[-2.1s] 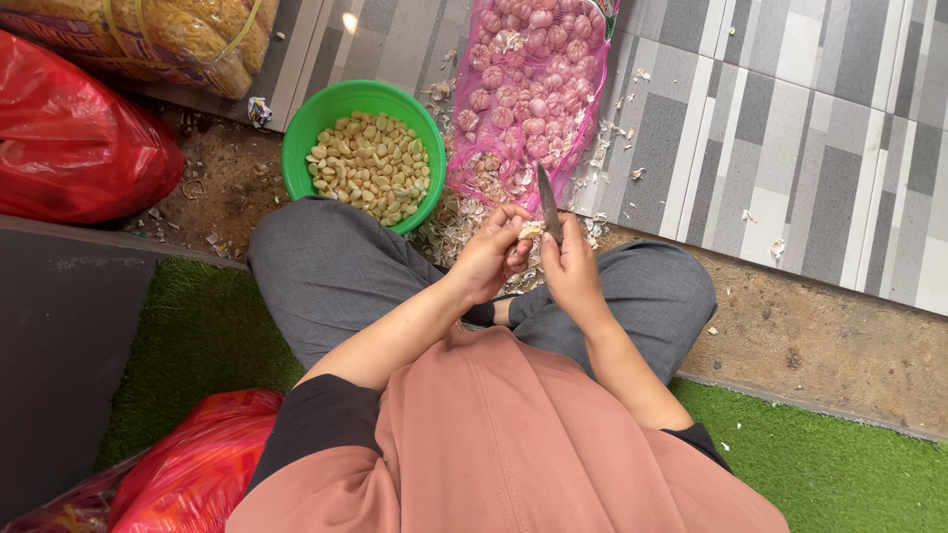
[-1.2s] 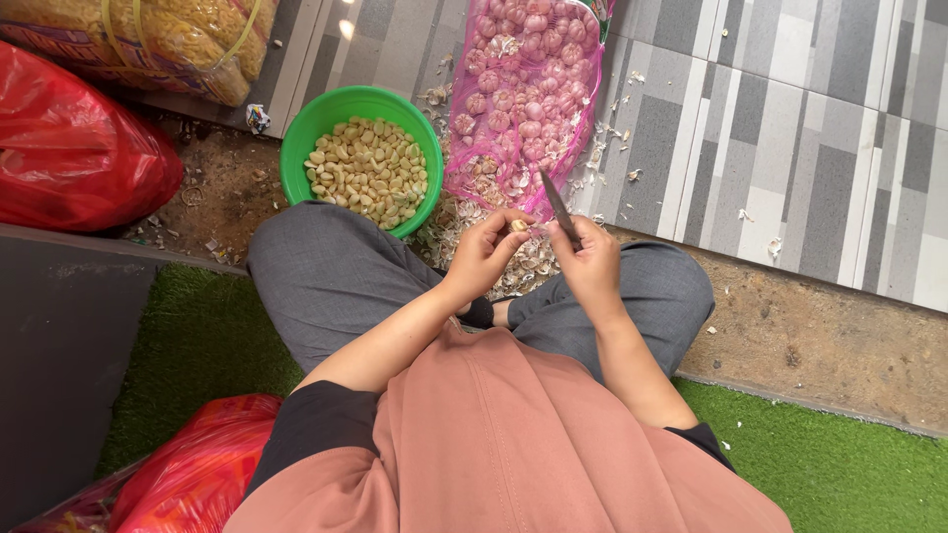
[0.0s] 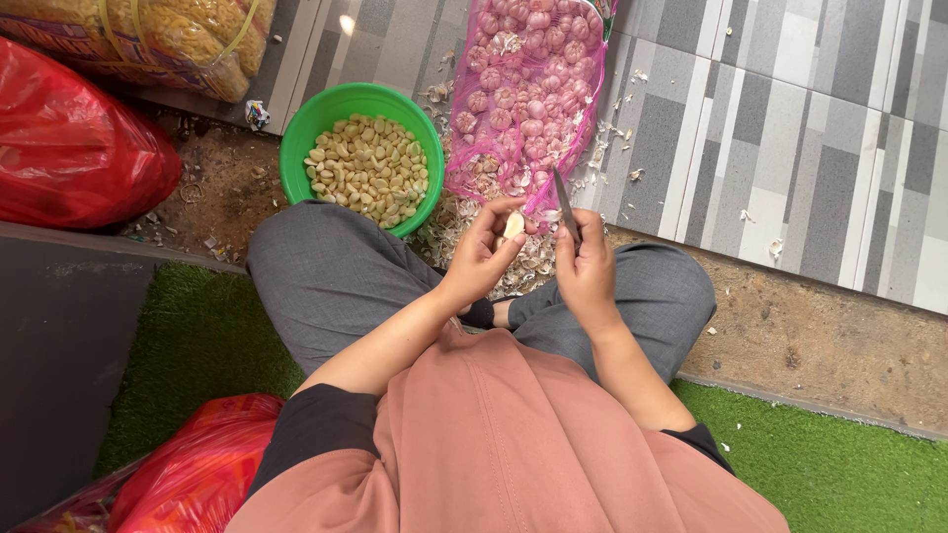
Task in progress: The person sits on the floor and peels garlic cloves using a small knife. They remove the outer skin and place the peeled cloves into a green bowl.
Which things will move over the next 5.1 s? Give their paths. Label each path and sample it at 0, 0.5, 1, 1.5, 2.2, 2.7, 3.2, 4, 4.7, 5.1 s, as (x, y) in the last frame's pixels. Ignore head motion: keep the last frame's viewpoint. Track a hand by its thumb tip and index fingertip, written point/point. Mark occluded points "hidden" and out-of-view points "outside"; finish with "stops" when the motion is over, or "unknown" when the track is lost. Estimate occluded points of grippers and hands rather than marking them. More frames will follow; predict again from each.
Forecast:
small knife: (567, 212) (527, 232) (523, 221) (533, 219) (535, 223) (571, 224) (567, 224) (553, 215) (538, 237) (530, 234)
left hand: (521, 239)/(522, 203) (526, 245)/(525, 204) (527, 235)/(530, 204) (521, 229)/(518, 222) (525, 236)/(515, 221) (532, 239)/(529, 221) (529, 242)/(526, 231) (526, 239)/(528, 228) (524, 245)/(518, 228) (523, 244)/(516, 229)
right hand: (561, 230)/(564, 221) (538, 251)/(543, 210) (537, 251)/(534, 214) (537, 239)/(537, 217) (535, 246)/(537, 220) (542, 241)/(543, 229) (542, 242)/(540, 233) (549, 236)/(548, 208) (543, 249)/(544, 221) (538, 254)/(538, 228)

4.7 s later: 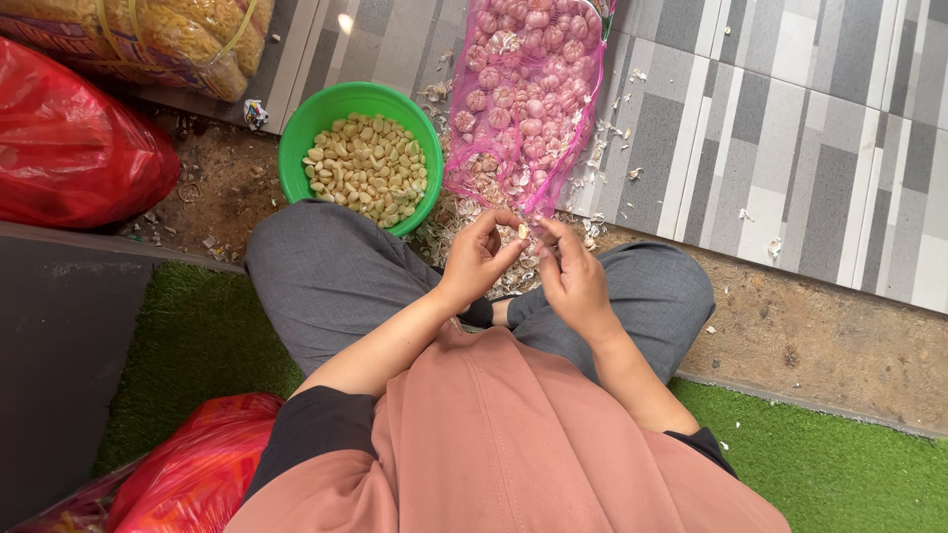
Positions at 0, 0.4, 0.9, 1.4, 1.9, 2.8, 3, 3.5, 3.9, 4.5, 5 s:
small knife: (538, 237) (529, 234) (528, 234) (527, 232) (538, 237) (525, 235) (544, 231) (555, 225) (536, 234) (569, 220) (546, 222)
garlic clove: (521, 231) (523, 232) (524, 233) (524, 234) (524, 232) (520, 239) (525, 234) (432, 179) hidden hidden hidden
garlic clove: hidden hidden hidden hidden hidden hidden hidden hidden (463, 197) (536, 230) (537, 236)
left hand: (523, 245)/(517, 228) (523, 244)/(515, 229) (524, 244)/(513, 227) (524, 246)/(517, 227) (522, 244)/(517, 227) (521, 244)/(520, 239) (522, 238)/(525, 234) (434, 177)/(435, 177) (461, 198)/(465, 184) (525, 241)/(527, 227) (535, 246)/(530, 233)

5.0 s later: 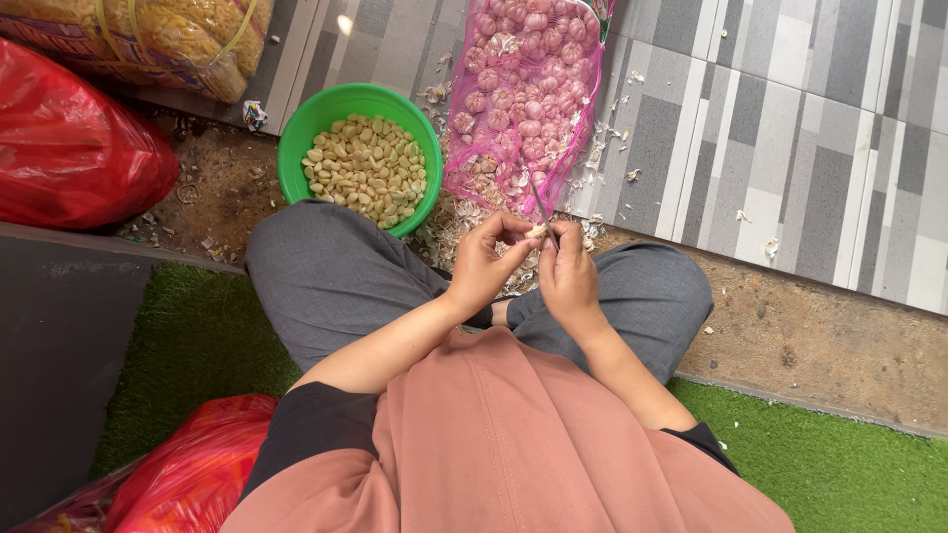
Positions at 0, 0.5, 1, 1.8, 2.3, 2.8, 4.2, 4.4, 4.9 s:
small knife: (545, 219) (563, 211) (570, 224) (537, 237) (530, 237) (537, 230) (560, 219) (538, 239) (521, 231)
garlic clove: (536, 232) (540, 244) (541, 236) (521, 235) (518, 239) (525, 246) (521, 229) (520, 228) (521, 240)
right hand: (546, 241)/(552, 228) (554, 231)/(554, 220) (541, 241)/(545, 234) (538, 252)/(538, 225) (535, 254)/(533, 232) (533, 256)/(536, 244) (540, 238)/(547, 222) (534, 253)/(538, 226) (532, 254)/(533, 232)

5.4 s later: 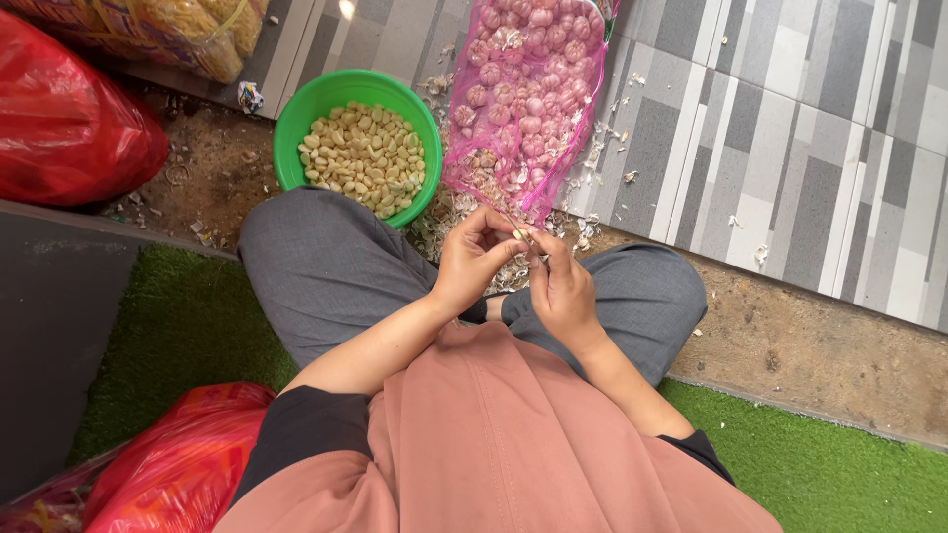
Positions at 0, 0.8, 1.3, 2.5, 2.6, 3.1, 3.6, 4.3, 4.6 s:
small knife: (530, 240) (538, 238) (532, 233) (534, 224) (534, 224) (541, 223) (529, 232) (542, 217) (548, 221)
left hand: (520, 241)/(513, 230) (524, 242)/(521, 227) (525, 239)/(523, 226) (521, 238)/(518, 226) (522, 239)/(519, 228) (521, 234)/(519, 225) (522, 238)/(518, 227) (525, 232)/(528, 214) (528, 234)/(531, 213)

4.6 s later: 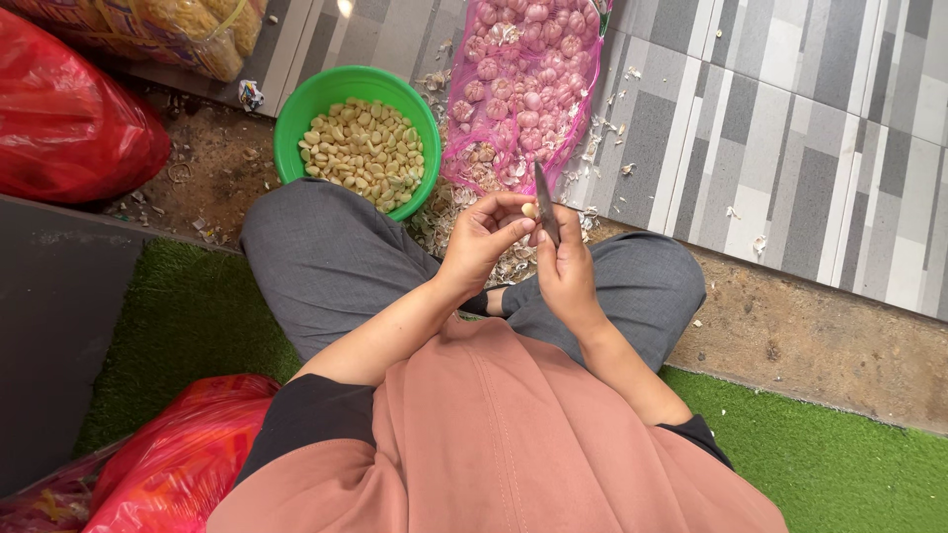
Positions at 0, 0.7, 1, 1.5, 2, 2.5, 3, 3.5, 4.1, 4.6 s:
small knife: (547, 210) (536, 222) (531, 220) (565, 225) (545, 224) (550, 232) (553, 196) (575, 180) (579, 187) (551, 207)
garlic clove with papery skin: hidden hidden hidden hidden hidden hidden (489, 143) (533, 201) (546, 213) (539, 213)
left hand: (527, 224)/(529, 203) (520, 214)/(519, 203) (519, 222)/(520, 214) (485, 215)/(483, 218) (441, 184)/(423, 174) (423, 186)/(411, 171) (496, 156)/(485, 152) (539, 212)/(526, 192) (528, 210)/(535, 211) (522, 210)/(535, 215)
right hand: (539, 235)/(537, 211) (542, 239)/(546, 203) (543, 241)/(541, 216) (551, 238)/(551, 234) (534, 237)/(536, 233) (541, 242)/(541, 237) (539, 208)/(541, 200) (545, 192)/(549, 192) (567, 196)/(552, 208) (534, 217)/(542, 208)

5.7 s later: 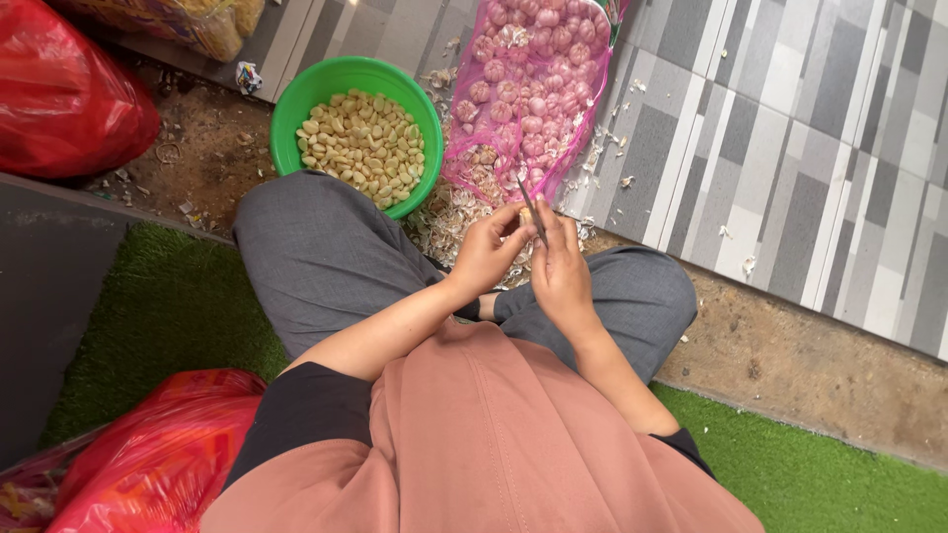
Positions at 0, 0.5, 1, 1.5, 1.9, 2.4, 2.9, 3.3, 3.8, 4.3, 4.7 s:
small knife: (535, 218) (543, 215) (565, 228) (573, 232) (595, 220) (591, 221) (581, 220) (573, 219) (544, 224) (584, 201) (542, 230)
garlic clove with papery skin: (526, 216) (535, 228) (546, 234) (545, 225) (564, 219) (560, 224) (527, 226) (530, 223) (526, 222) (528, 225) (532, 229)
garlic clove: hidden hidden (519, 232) (513, 227) (508, 218) (525, 212) (507, 249) (501, 229) stops
left hand: (533, 232)/(535, 208) (543, 243)/(541, 221) (542, 236)/(553, 225) (545, 233)/(544, 224) (531, 214)/(540, 197) (519, 211)/(529, 192) (512, 218)/(525, 197) (525, 225)/(529, 212) (530, 229)/(526, 221) (533, 233)/(534, 228) (535, 238)/(531, 228)
right hand: (540, 246)/(541, 199) (540, 247)/(543, 211) (548, 246)/(550, 211) (546, 238)/(552, 218) (556, 231)/(562, 216) (551, 233)/(557, 218) (528, 235)/(535, 212) (542, 225)/(536, 218) (540, 243)/(542, 223) (570, 225)/(567, 212) (546, 249)/(546, 230)

